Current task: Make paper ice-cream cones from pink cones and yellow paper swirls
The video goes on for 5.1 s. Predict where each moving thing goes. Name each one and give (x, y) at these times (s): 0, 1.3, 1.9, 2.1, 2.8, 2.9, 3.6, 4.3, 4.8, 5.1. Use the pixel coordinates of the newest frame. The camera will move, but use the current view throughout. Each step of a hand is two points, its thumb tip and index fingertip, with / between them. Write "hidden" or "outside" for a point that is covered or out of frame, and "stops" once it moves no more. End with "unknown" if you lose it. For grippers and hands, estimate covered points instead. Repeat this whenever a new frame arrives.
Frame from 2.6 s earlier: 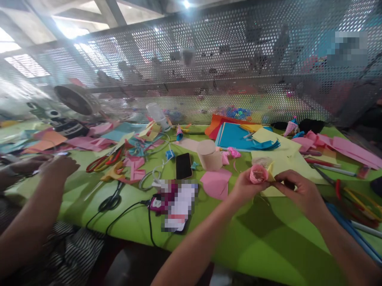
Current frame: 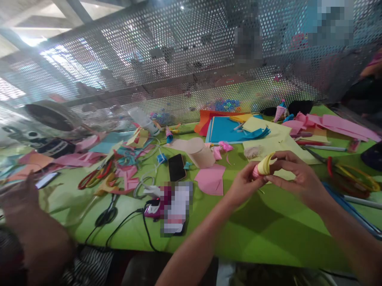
left hand: (275, 179)/(268, 167) (271, 175)/(266, 167) (267, 173)/(263, 170) (267, 171)/(261, 170) (264, 170)/(258, 168) (264, 169)/(258, 168) (267, 173)/(261, 169) (266, 171)/(262, 174) (266, 172)/(262, 176) (268, 174)/(263, 180)
right hand: (267, 175)/(267, 172) (274, 168)/(277, 167) (268, 178)/(270, 180) (273, 176)/(269, 180) (275, 173)/(273, 169) (275, 173)/(276, 170) (267, 177)/(267, 179) (268, 179)/(267, 182) (269, 177)/(264, 181) (272, 176)/(266, 180)

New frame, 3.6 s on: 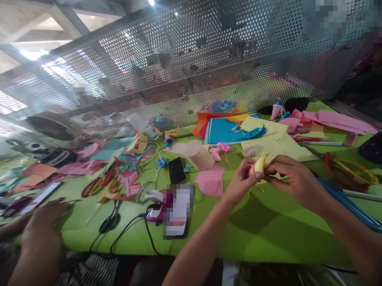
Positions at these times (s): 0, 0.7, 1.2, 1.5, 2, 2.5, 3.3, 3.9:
left hand: (264, 171)/(259, 168) (262, 170)/(259, 172) (262, 171)/(260, 174) (265, 172)/(261, 178) (261, 173)/(262, 177) (261, 174)/(261, 179) (259, 169)/(261, 175) (258, 168)/(257, 174)
right hand: (265, 175)/(264, 178) (266, 177)/(264, 180) (266, 176)/(261, 179) (268, 175)/(264, 178) (270, 180)/(264, 185) (267, 184)/(262, 187) (267, 177)/(264, 170) (265, 178)/(263, 182)

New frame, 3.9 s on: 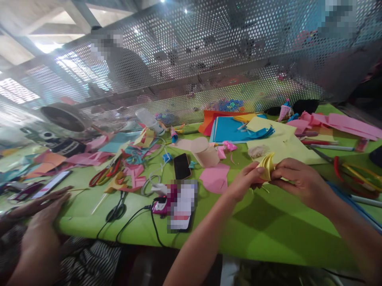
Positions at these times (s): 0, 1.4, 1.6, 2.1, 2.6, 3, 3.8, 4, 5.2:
right hand: (272, 178)/(270, 182) (267, 177)/(268, 179) (268, 177)/(266, 179) (268, 176)/(270, 179) (268, 175)/(267, 172) (268, 174)/(270, 178) (268, 176)/(271, 179) (268, 175)/(271, 180) (269, 173)/(266, 172)

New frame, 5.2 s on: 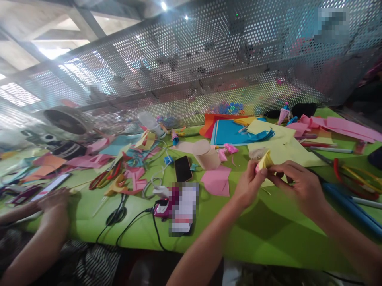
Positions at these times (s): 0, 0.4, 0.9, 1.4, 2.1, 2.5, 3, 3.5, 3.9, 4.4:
right hand: (271, 175)/(268, 174) (269, 176)/(274, 181) (270, 175)/(271, 177) (271, 177)/(270, 179) (278, 170)/(275, 164) (271, 175)/(270, 176) (275, 174)/(274, 177) (271, 175)/(269, 176) (268, 177)/(268, 180) (272, 176)/(270, 178)

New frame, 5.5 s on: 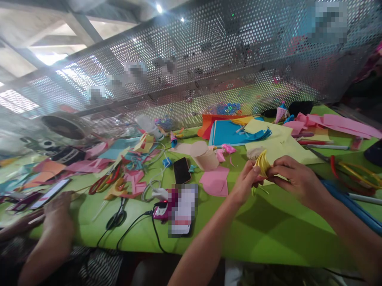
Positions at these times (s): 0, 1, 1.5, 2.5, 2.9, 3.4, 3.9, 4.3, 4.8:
left hand: (261, 166)/(260, 171) (261, 166)/(259, 169) (260, 165)/(261, 171) (263, 167)/(263, 172) (262, 166)/(262, 171) (259, 165)/(261, 170) (264, 170)/(261, 163) (265, 175)/(265, 158) (273, 180)/(263, 165)
right hand: (270, 175)/(267, 177) (266, 176)/(264, 176) (266, 175)/(270, 178) (266, 176)/(268, 179) (265, 176)/(269, 179) (267, 175)/(269, 174) (269, 173)/(267, 171) (269, 171)/(272, 175) (280, 165)/(279, 160)

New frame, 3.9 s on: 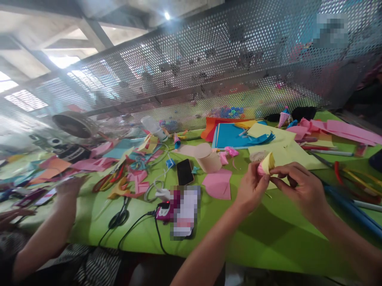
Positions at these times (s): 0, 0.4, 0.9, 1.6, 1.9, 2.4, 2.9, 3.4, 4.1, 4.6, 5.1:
pink paper cone: (261, 170) (266, 170) (263, 175) (269, 180) (270, 181) (266, 174) (264, 174) (261, 171) stops
yellow paper swirl: (267, 163) (274, 165) (267, 164) (278, 172) (280, 174) (273, 167) (272, 167) (270, 163) stops
left hand: (268, 174)/(265, 166) (268, 179)/(269, 162) (277, 184)/(267, 169) (280, 189)/(276, 175) (281, 190)/(278, 177) (278, 183)/(271, 171) (273, 186)/(270, 173) (272, 178)/(264, 169) (276, 178)/(267, 169) stops
right hand: (273, 176)/(271, 174) (273, 174)/(275, 179) (285, 169)/(283, 164) (287, 165)/(279, 159) (286, 164)/(282, 164) (283, 168)/(280, 168) (281, 173)/(277, 172) (280, 171)/(279, 166) (280, 171)/(279, 172) (276, 175)/(275, 176) (276, 174)/(278, 174)

